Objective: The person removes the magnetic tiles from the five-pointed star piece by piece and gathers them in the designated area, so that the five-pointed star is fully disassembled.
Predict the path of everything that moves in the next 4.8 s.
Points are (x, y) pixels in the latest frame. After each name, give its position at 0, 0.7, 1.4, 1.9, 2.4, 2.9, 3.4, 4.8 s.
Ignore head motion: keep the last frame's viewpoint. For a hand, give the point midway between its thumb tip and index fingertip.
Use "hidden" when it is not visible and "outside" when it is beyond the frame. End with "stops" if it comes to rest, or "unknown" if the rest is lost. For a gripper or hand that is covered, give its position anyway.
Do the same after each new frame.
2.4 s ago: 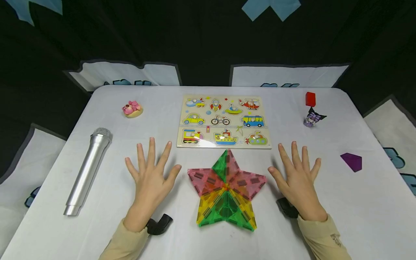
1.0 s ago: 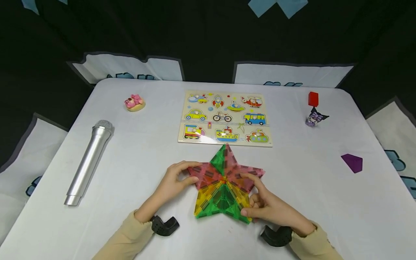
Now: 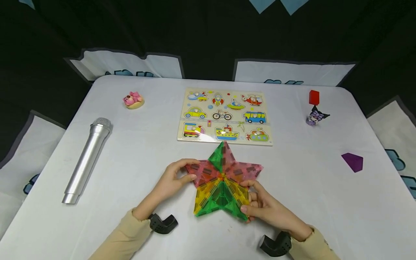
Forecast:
yellow triangular magnetic tile: (240, 196) (245, 190) (305, 154) (307, 156) (310, 158) stops
green triangular magnetic tile: (231, 204) (235, 198) (235, 198) (235, 198) (235, 197) (237, 199) (283, 159) (288, 160)
right hand: (236, 195) (241, 188) (305, 154) unknown

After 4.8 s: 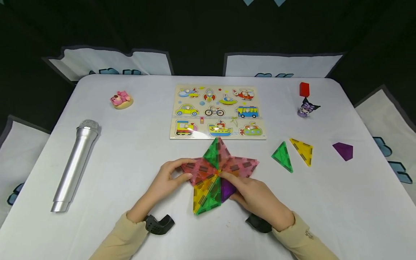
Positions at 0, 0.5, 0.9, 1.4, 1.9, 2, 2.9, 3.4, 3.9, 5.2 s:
purple triangular magnetic tile: (227, 188) (231, 192) (265, 164) (264, 160) (269, 160) (265, 159) (267, 162) (263, 160) stops
right hand: (219, 185) (224, 188) (263, 161) (263, 158) (237, 169) (245, 164) (263, 164) (260, 161) (260, 157) (214, 194)

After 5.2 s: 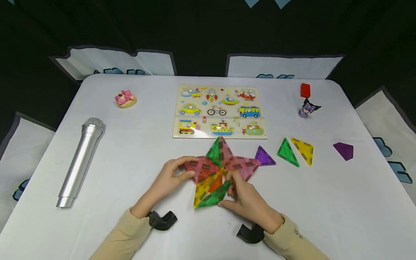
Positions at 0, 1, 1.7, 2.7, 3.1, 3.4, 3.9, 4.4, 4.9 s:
green triangular magnetic tile: (216, 196) (327, 185) (322, 185) stops
yellow triangular magnetic tile: (204, 188) (204, 188) (204, 188) (207, 192) (257, 174) (292, 187) stops
orange triangular magnetic tile: (216, 183) (216, 183) (216, 183) (216, 183) (216, 183) (216, 183) (216, 183) (211, 192) (240, 186)
right hand: (217, 191) (328, 174) (294, 165) (201, 193) (253, 173) (286, 182) (254, 187) (205, 193) (235, 191)

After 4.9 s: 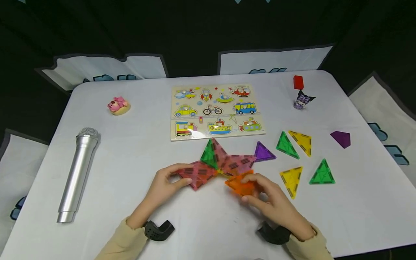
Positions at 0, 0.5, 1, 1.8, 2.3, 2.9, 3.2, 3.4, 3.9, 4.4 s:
orange triangular magnetic tile: (241, 184) (262, 188) (268, 190) stops
pink triangular magnetic tile: (198, 177) (197, 178) (197, 179) (195, 183) (171, 157) stops
pink triangular magnetic tile: (198, 165) (196, 166) (195, 167) (191, 174) (191, 174) (190, 177) (195, 171) (196, 173) (191, 184) (157, 186)
left hand: (188, 173) (186, 174) (185, 176) (183, 178) (161, 158) (188, 176) (187, 173) (186, 175) (177, 178) (144, 186)
right hand: (237, 189) (256, 190) (216, 171) (208, 174) (208, 175) stops

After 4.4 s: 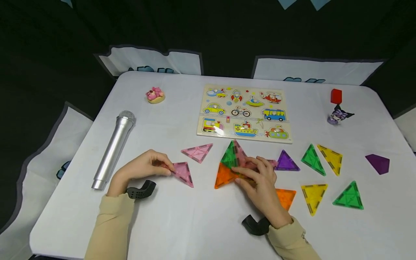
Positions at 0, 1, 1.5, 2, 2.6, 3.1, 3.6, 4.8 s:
pink triangular magnetic tile: (183, 173) (173, 170) stops
orange triangular magnetic tile: (224, 176) (223, 174) (215, 172) (170, 140) stops
green triangular magnetic tile: (229, 156) (229, 156) (229, 156) (229, 156) (229, 156) (224, 164) (219, 168) (146, 159)
pink triangular magnetic tile: (240, 153) (240, 153) (240, 153) (240, 153) (240, 153) (233, 159) (229, 161) (228, 162)
pink magnetic tile star point: (254, 168) (256, 169) (257, 168) (256, 169) (256, 169) (249, 174) (245, 176) (246, 177)
left hand: (169, 172) (217, 174) (204, 171) (164, 143) (206, 155) (218, 172) (209, 169) (166, 156)

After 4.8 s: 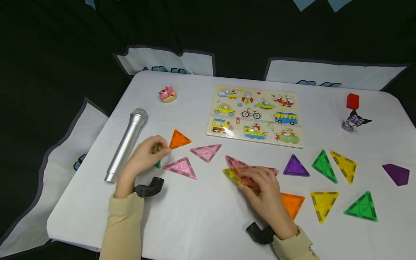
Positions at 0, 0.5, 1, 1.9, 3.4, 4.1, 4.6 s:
pink triangular magnetic tile: (235, 163) (237, 162) (238, 160) (249, 155) stops
small yellow triangular magnetic tile: (231, 175) (236, 180) (231, 175) (227, 184) (218, 182) (222, 181) (222, 181)
pink magnetic tile star point: (253, 178) (252, 180) (250, 183) (246, 188) (245, 189) (245, 188) (248, 190)
left hand: (175, 153) (233, 169) (234, 167) (238, 156) (212, 180) (228, 184) (228, 185)
right hand: (233, 179) (235, 180) (234, 182) (228, 190) (229, 186) (231, 185) (245, 184)

